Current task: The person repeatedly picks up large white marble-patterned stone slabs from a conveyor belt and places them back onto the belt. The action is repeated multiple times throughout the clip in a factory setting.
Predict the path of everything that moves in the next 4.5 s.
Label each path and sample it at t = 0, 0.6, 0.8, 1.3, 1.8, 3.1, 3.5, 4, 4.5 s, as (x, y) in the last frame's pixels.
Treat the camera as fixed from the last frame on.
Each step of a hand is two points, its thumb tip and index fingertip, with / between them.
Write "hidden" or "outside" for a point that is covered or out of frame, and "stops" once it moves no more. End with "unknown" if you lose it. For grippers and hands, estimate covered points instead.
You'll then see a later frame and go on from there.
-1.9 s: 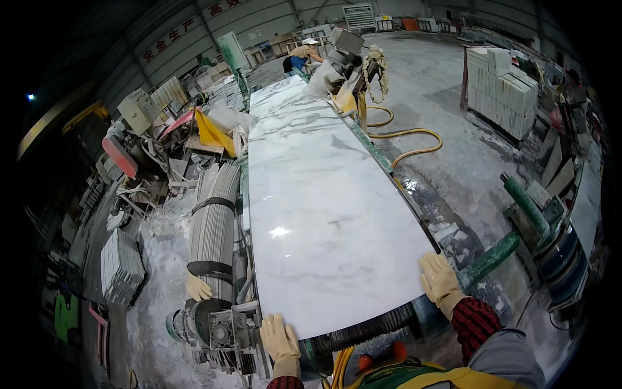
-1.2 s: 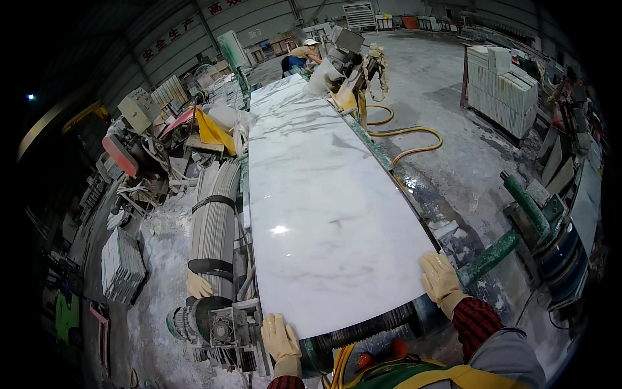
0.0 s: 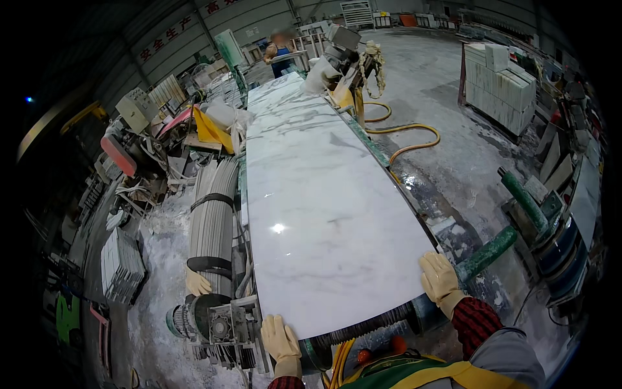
white marble slab: (343, 276) (344, 279) (344, 279) (344, 281) (345, 283) (353, 286) (367, 320) (374, 319) (421, 305)
left hand: (288, 327)/(279, 318) (289, 330)/(280, 320) (289, 330)/(280, 322) (290, 332)/(281, 323) (289, 335)/(281, 325) (288, 323)/(278, 310) (298, 357)/(287, 341) (317, 294)/(309, 287) (340, 296)/(329, 288)
right hand: (425, 275)/(423, 262) (427, 277)/(425, 264) (427, 277)/(425, 264) (428, 279)/(426, 266) (429, 281)/(427, 268) (379, 304)/(375, 303) (394, 348)/(384, 352) (386, 350)/(376, 354) (417, 346)/(411, 345)

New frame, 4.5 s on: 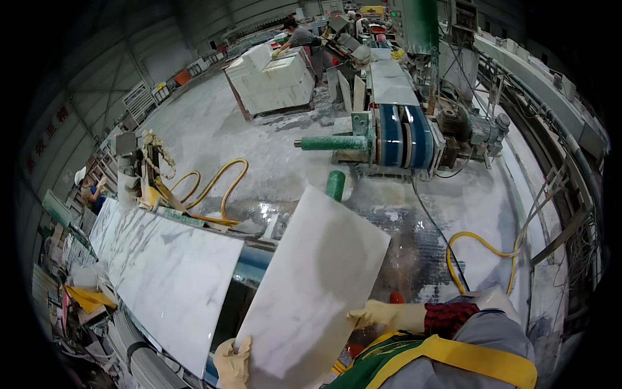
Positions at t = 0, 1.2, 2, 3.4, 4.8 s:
white marble slab: (311, 290) (412, 148) (399, 123) (402, 117) (396, 109)
left hand: (249, 339)/(240, 341) (370, 188)/(367, 200) (372, 165)/(371, 176) (374, 153)/(375, 161) (376, 164)/(384, 168)
right hand: (348, 313)/(346, 316) (439, 163)/(428, 153) (432, 170)/(429, 172) (427, 167)/(424, 170) (398, 166)/(392, 156)

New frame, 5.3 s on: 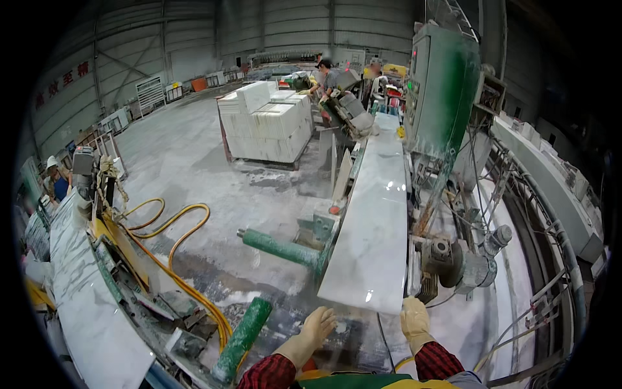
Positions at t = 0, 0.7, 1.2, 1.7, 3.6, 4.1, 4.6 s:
white marble slab: (107, 345) (107, 345) (107, 345) (107, 345) (117, 368) stops
left hand: (322, 309)/(328, 309) outside outside outside outside outside unknown
right hand: (403, 314)/(407, 302) (347, 363)/(349, 362) outside outside (161, 364)/(152, 355) stops

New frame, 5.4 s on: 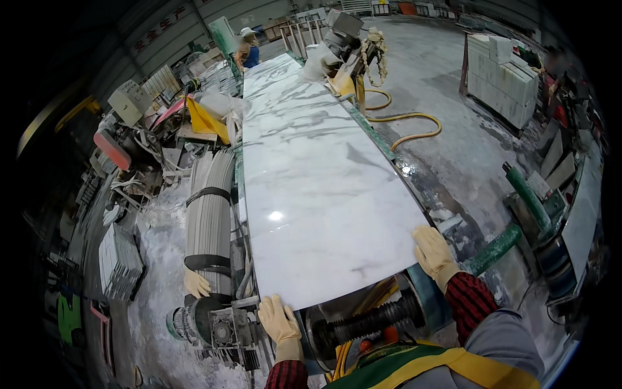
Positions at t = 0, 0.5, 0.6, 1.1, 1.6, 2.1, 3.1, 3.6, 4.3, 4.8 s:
white marble slab: (332, 235) (334, 237) (334, 237) (333, 239) (338, 240) (339, 245) (341, 252) (333, 260) (337, 270) (337, 289)
left hand: (287, 308)/(275, 297) (287, 309)/(276, 299) (287, 310)/(275, 299) (287, 311)/(276, 301) (286, 313)/(275, 303) (285, 315)/(274, 304) (287, 326)/(277, 314) (291, 323)/(278, 311) (296, 319)/(285, 310) (299, 346)/(287, 335)
right hand: (419, 248)/(417, 234) (420, 249)/(418, 235) (420, 249)/(418, 236) (421, 250)/(419, 238) (421, 253)/(420, 240) (424, 259)/(424, 246) (393, 211)/(391, 193) (398, 233)/(397, 214) (388, 280)/(381, 279) (387, 292)/(381, 291)

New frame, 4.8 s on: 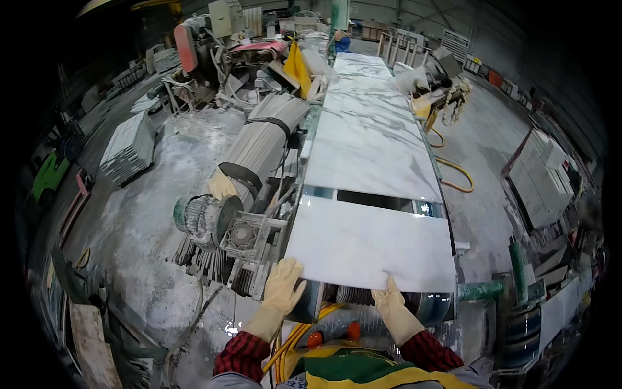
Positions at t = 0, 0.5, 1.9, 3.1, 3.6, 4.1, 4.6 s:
white marble slab: (372, 243) (371, 289) (383, 295) (387, 296) (478, 291) (520, 327) (495, 349)
left hand: (305, 284)/(301, 267) (303, 303)/(303, 282) (358, 246)/(346, 244) (356, 260)/(342, 247) (438, 263)/(423, 260) (501, 308)/(490, 311) (496, 322)/(485, 322)
right hand: (392, 277)/(384, 276) (395, 323)/(385, 324) (383, 327)/(372, 327) (355, 340)/(365, 323) (463, 330)/(458, 325) (526, 347)/(529, 341) (491, 369)/(501, 363)

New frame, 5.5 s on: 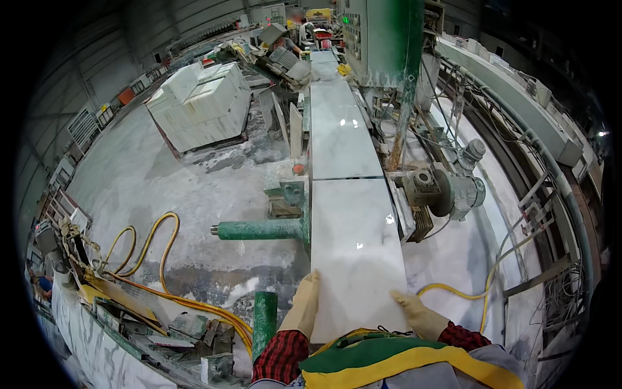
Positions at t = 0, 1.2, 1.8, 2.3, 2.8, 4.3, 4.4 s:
white marble slab: (357, 253) (354, 239) (355, 237) (357, 235) (355, 233) (353, 229) (352, 228)
left hand: (316, 271)/(315, 276) (314, 262)/(316, 266) (319, 307)/(324, 312) (319, 300)/(325, 305) (322, 296)/(326, 298) outside outside
right hand: (391, 293)/(386, 292) (392, 280)/(385, 281) (394, 299)/(399, 300) (379, 312)/(381, 283) (368, 299)/(358, 282) (377, 287)/(363, 268) (378, 286)/(363, 267)

